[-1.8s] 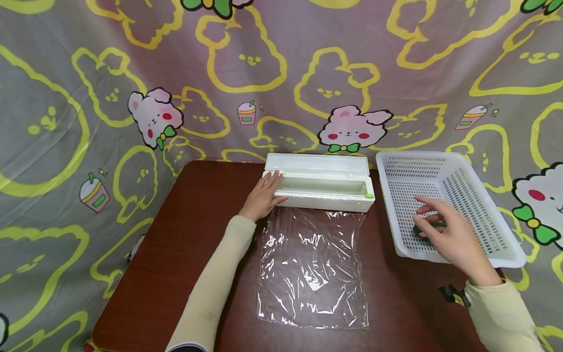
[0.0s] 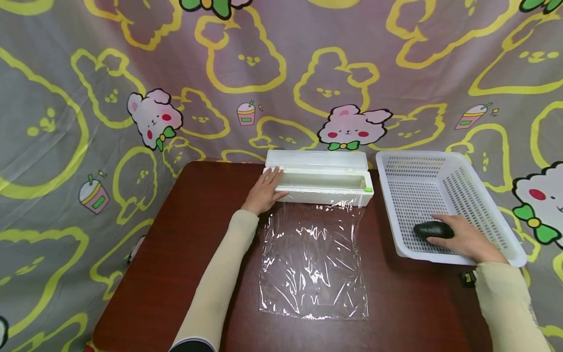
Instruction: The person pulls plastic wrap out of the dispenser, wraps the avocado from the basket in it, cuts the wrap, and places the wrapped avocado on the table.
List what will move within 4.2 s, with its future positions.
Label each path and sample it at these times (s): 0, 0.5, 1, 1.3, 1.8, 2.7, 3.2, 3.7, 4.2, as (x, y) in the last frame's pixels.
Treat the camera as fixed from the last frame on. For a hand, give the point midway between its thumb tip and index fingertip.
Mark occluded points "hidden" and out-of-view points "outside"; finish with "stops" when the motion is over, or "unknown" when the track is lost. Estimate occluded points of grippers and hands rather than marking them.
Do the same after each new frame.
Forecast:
dark green avocado: (435, 232) (435, 232) (435, 228) (440, 221) (425, 210) (359, 230) (337, 248) (323, 260) (319, 264)
right hand: (433, 229) (433, 233) (433, 228) (438, 219) (423, 210) (357, 231) (333, 249) (319, 262) (315, 266)

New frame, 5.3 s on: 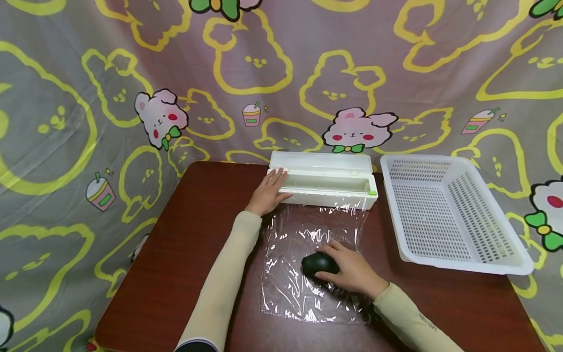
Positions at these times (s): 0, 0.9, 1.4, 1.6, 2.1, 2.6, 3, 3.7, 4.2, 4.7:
dark green avocado: (320, 266) (319, 267) (318, 267) (317, 266) (317, 266) (317, 266) (317, 266) (317, 266) (314, 259) (313, 256)
clear plastic wrap sheet: (314, 264) (314, 264) (314, 264) (314, 264) (316, 262) (316, 259) (316, 258) (316, 250) (317, 243) (316, 240)
left hand: (288, 183) (288, 183) (284, 184) (282, 200) (271, 300) (267, 306) (267, 301) (269, 274) (272, 245) (271, 238)
right hand: (315, 263) (315, 262) (323, 257) (334, 256) (356, 299) (363, 319) (362, 312) (368, 280) (362, 257) (361, 249)

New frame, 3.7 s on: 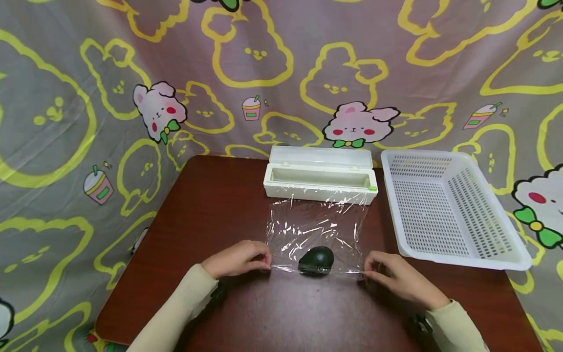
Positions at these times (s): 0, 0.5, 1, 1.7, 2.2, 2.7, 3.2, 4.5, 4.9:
dark green avocado: (317, 260) (313, 254) (312, 251) (312, 246) (312, 245) (311, 243) (312, 244) (313, 256) (314, 254)
clear plastic wrap sheet: (316, 245) (316, 239) (316, 235) stops
left hand: (268, 269) (272, 240) (270, 233) (271, 233) (273, 233) (277, 228) (282, 231) (308, 255) (307, 250)
right hand: (367, 276) (361, 253) (360, 245) (356, 243) (354, 241) (353, 240) (353, 240) (322, 261) (322, 260)

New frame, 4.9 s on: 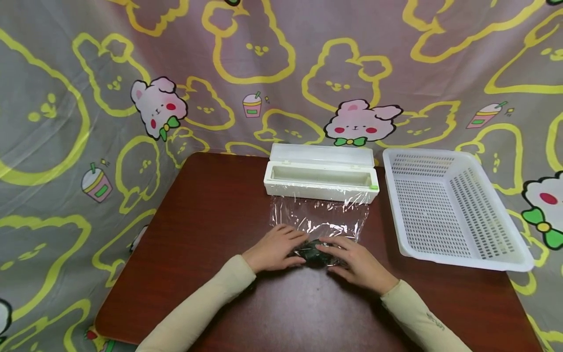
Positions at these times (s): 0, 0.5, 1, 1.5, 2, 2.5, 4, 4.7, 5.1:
dark green avocado: (315, 253) (315, 252) (317, 250) (318, 248) (317, 246) (319, 244) (319, 241) stops
clear plastic wrap sheet: (317, 232) (317, 230) (318, 228) (318, 227) (317, 226) (318, 225) (318, 222) stops
left hand: (308, 249) (314, 252) (313, 249) (314, 246) (316, 247) (315, 244) (315, 240) unknown
right hand: (322, 260) (322, 255) (319, 254) (319, 249) (319, 245) (320, 245) (320, 240) stops

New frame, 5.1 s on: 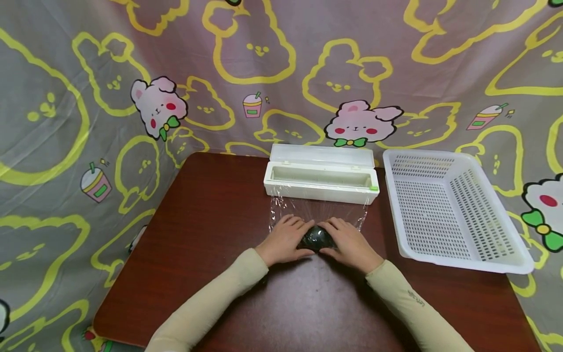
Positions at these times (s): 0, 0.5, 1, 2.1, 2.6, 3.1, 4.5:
dark green avocado: (318, 239) (319, 236) (318, 235) (318, 231) (317, 230) (318, 227) (318, 223)
left hand: (314, 237) (314, 235) (314, 234) (315, 230) (315, 228) (313, 226) (314, 222)
right hand: (319, 238) (319, 237) (318, 235) (319, 231) (319, 230) (320, 229) (318, 223)

